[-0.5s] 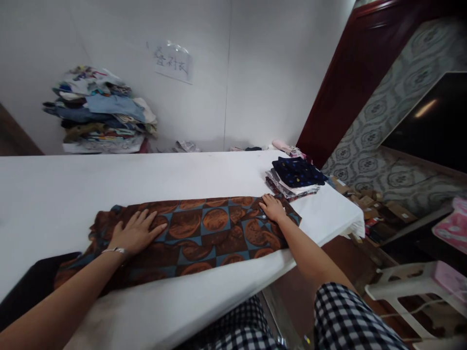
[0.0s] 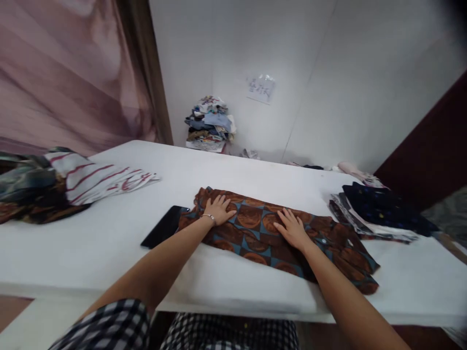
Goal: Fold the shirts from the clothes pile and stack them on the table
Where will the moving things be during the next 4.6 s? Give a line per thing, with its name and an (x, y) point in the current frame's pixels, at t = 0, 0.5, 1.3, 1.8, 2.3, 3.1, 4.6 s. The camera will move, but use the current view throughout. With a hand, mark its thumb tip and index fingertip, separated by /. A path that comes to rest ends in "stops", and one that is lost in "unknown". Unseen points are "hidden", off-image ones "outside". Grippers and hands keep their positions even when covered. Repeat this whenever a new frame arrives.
brown and teal patterned shirt: (269, 236) (276, 238) (277, 239) (278, 237) (295, 241) (304, 241) (284, 241)
left hand: (236, 211)/(231, 200) (233, 206)/(227, 196) (215, 203)/(206, 199) (217, 204)/(210, 202) (256, 204)/(253, 197) (276, 252)/(272, 245) (244, 230)/(242, 222)
right hand: (277, 223)/(278, 212) (275, 225)/(275, 216) (271, 224)/(272, 215) (272, 224)/(272, 215) (272, 223)/(273, 214) (281, 225)/(278, 216) (253, 188)/(254, 193)

